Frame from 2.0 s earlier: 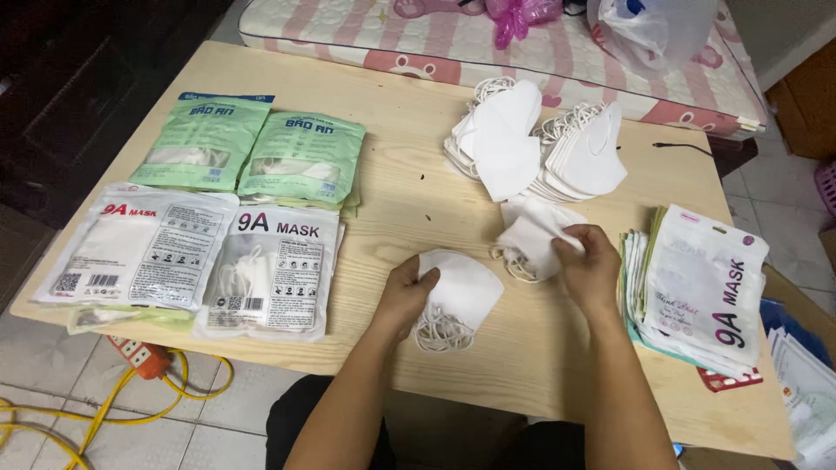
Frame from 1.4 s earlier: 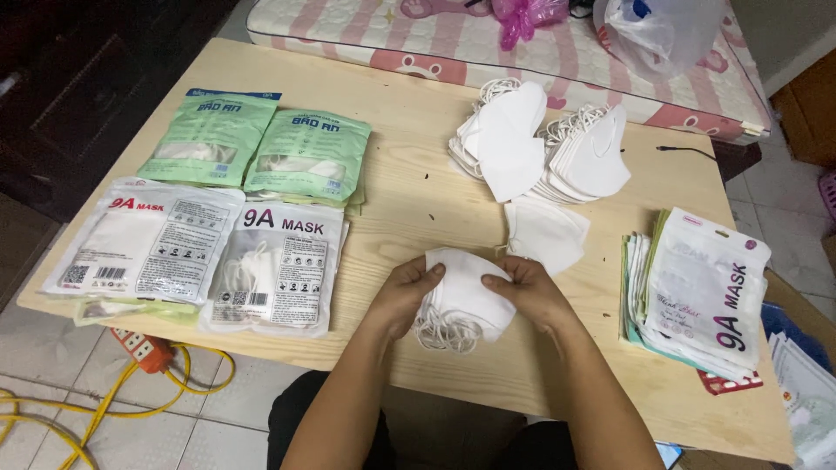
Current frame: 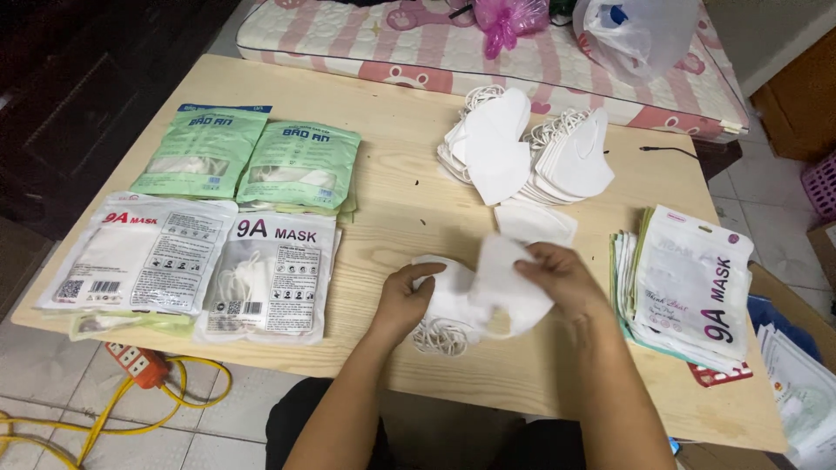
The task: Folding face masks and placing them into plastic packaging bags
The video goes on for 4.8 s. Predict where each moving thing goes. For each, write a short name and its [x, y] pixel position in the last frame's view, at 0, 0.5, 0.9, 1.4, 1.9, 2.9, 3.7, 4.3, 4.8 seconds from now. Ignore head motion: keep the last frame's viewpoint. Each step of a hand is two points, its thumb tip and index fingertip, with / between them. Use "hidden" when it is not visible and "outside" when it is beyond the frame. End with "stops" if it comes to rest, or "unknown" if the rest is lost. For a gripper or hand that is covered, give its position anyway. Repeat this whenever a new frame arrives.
stack of white folded masks: [447, 303] [454, 310] [451, 305] [451, 306] [443, 305] [451, 309] [455, 308] [440, 285] [438, 278]
white folded mask: [509, 285] [464, 304] hidden hidden hidden hidden hidden hidden hidden
white folded mask: [536, 225] [536, 225] [521, 232] [526, 240] [500, 289] [466, 300] [467, 299] hidden hidden
left hand: [432, 279]/[442, 265] [433, 269]/[440, 268] [432, 267]/[438, 268] [431, 267]/[437, 269] [425, 264]/[434, 266] [433, 268]/[442, 269] [426, 264]/[441, 267] [401, 251]/[409, 248] [392, 251]/[401, 247]
right hand: [515, 267]/[514, 259] [477, 277]/[473, 268] [525, 235]/[543, 210] [549, 239]/[556, 233] [533, 271]/[534, 252] [481, 289]/[481, 277] [488, 287]/[491, 285] [504, 302]/[507, 273] [488, 283]/[484, 276]

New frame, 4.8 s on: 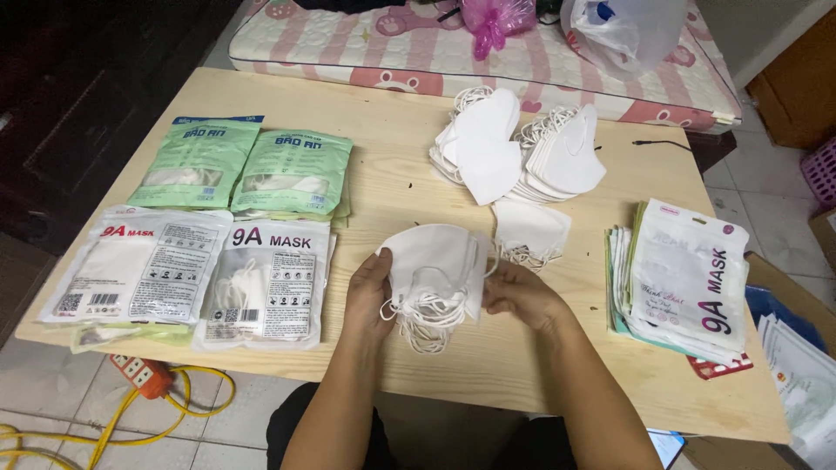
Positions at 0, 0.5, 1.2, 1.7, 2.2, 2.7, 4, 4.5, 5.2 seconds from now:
stack of white folded masks: [434, 279] [430, 291] [443, 312] [441, 309] [438, 308] [440, 308] [434, 310] [439, 305] [439, 304]
white folded mask: hidden [546, 247] [453, 301] hidden hidden hidden hidden hidden hidden
white folded mask: [532, 227] [532, 227] [532, 227] [527, 227] [519, 252] [513, 259] [444, 285] [446, 289] [445, 292]
left hand: [387, 254]/[396, 250] [395, 255]/[402, 253] [417, 265]/[431, 270] [419, 282]/[427, 255] [413, 285]/[429, 278] [416, 285]/[434, 280] [414, 263]/[419, 256] [413, 259]/[424, 248] [421, 268]/[426, 252]
right hand: [484, 283]/[480, 276] [568, 241]/[569, 239] [450, 281]/[453, 274] [517, 254]/[524, 231] [527, 281]/[520, 267] [533, 247]/[537, 236] [478, 270]/[476, 263] [467, 270]/[467, 264] [456, 272]/[460, 263]

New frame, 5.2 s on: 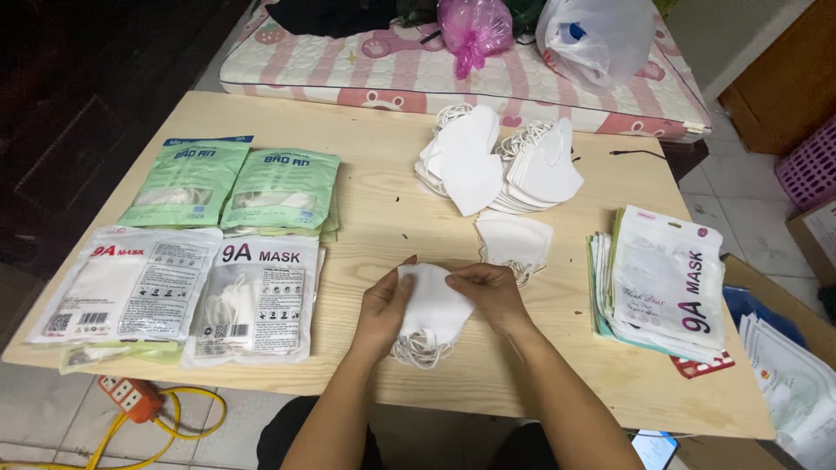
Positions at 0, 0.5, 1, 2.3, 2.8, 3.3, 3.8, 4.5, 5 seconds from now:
stack of white folded masks: [430, 315] [419, 302] [420, 302] [432, 318] [419, 300] [421, 300] [428, 313] [427, 304] [425, 303]
white folded mask: [515, 242] [504, 240] [507, 264] [434, 303] hidden hidden hidden hidden hidden
white folded mask: hidden hidden hidden [519, 257] [506, 261] [509, 265] [442, 295] hidden hidden
left hand: [411, 279]/[416, 263] [379, 262]/[388, 254] [386, 264]/[395, 257] [399, 265]/[419, 266] [377, 265]/[387, 256] [382, 265]/[391, 254] [397, 269]/[409, 260] [399, 274]/[407, 265] [393, 271]/[402, 264]
right hand: [446, 282]/[450, 274] [510, 244]/[521, 224] [524, 259]/[530, 250] [458, 284]/[453, 280] [514, 264]/[519, 251] [521, 261]/[527, 252] [460, 282]/[463, 268] [477, 269]/[473, 254] [508, 279]/[537, 243]

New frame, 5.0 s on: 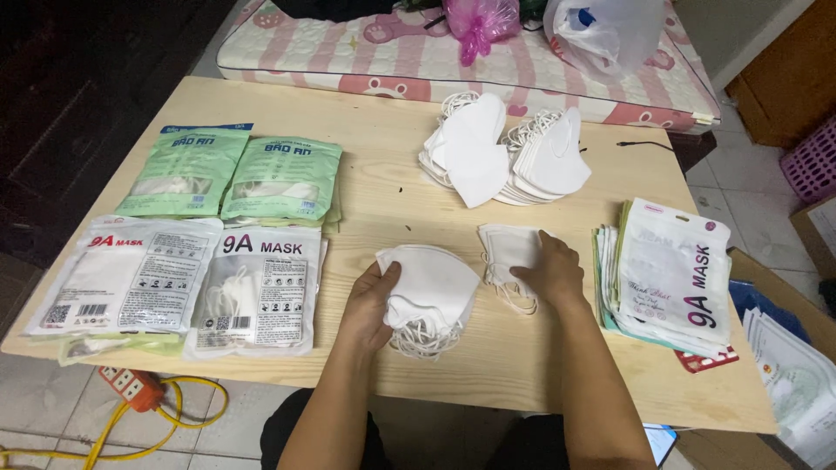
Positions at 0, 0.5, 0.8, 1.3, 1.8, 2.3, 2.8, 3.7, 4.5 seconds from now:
white folded mask: [512, 252] [517, 258] [517, 263] [445, 291] [468, 269] [443, 291] hidden hidden hidden
white folded mask: hidden hidden hidden [521, 243] [521, 243] [521, 243] [508, 249] [466, 277] hidden
white folded mask: hidden hidden hidden hidden hidden hidden hidden [527, 243] [508, 251]
left hand: [397, 263]/[406, 255] [398, 265]/[406, 256] [394, 262]/[399, 253] [399, 261]/[416, 255] [402, 263]/[415, 259] [403, 261]/[419, 258] [392, 261]/[397, 253] [399, 263]/[405, 255] [385, 258]/[387, 250]
right hand: [511, 271]/[541, 235] [534, 250]/[539, 239] [540, 245]/[544, 233] [464, 272]/[467, 262] [492, 253]/[495, 244] [454, 273]/[456, 264] [513, 254]/[530, 229] [477, 276]/[481, 251] [515, 248]/[536, 229]

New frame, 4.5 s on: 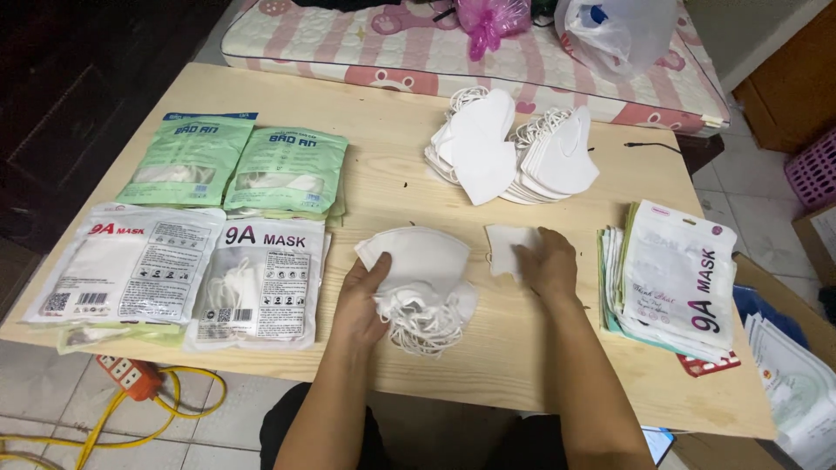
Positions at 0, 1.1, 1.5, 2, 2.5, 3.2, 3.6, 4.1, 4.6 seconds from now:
stack of white folded masks: [421, 283] [430, 293] [424, 287] [426, 289] [429, 296] [436, 307] [399, 280] [378, 260] [387, 264]
white folded mask: [511, 249] [439, 272] hidden hidden hidden hidden hidden hidden hidden
white folded mask: hidden [529, 255] [515, 253] [520, 251] [458, 270] hidden hidden hidden hidden
left hand: [389, 253]/[391, 245] [398, 256]/[407, 251] [393, 254]/[392, 244] [402, 259]/[387, 237] [412, 272]/[425, 261] [418, 277]/[420, 278] [343, 253]/[349, 249] [336, 250]/[344, 248] [345, 253]/[356, 253]
right hand: [518, 247]/[540, 228] [441, 276]/[453, 266] [527, 247]/[530, 241] [528, 266]/[530, 264] [482, 283]/[479, 275] [498, 253]/[495, 244] [427, 303]/[439, 257] [514, 246]/[519, 199] [480, 321]/[475, 266]

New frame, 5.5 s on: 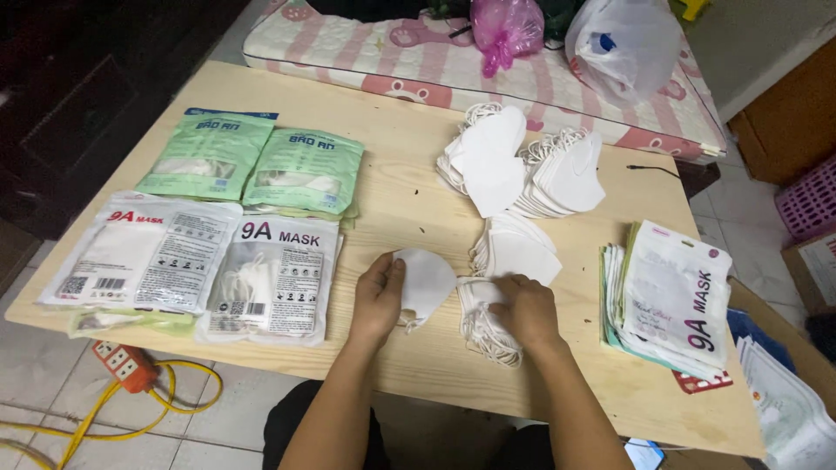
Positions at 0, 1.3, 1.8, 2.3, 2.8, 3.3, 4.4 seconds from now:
stack of white folded masks: [422, 282] [444, 326] [430, 300] [430, 286] [452, 315] [445, 305] [458, 318]
small stack of white masks: [486, 315] [517, 320] stops
white folded mask: [483, 295] [458, 324] hidden hidden hidden hidden hidden
white folded mask: hidden hidden [485, 298] [502, 300] [465, 317] [458, 300] hidden
left hand: [396, 260]/[409, 254] [445, 295]/[458, 300] [406, 275]/[418, 271] [409, 265]/[417, 256] [438, 281]/[451, 277] stops
right hand: [493, 306]/[493, 281] [463, 308]/[467, 293] [497, 305]/[507, 284] [521, 283]/[521, 276] [482, 297]/[482, 292] [488, 292]/[488, 284] [482, 305]/[489, 293]

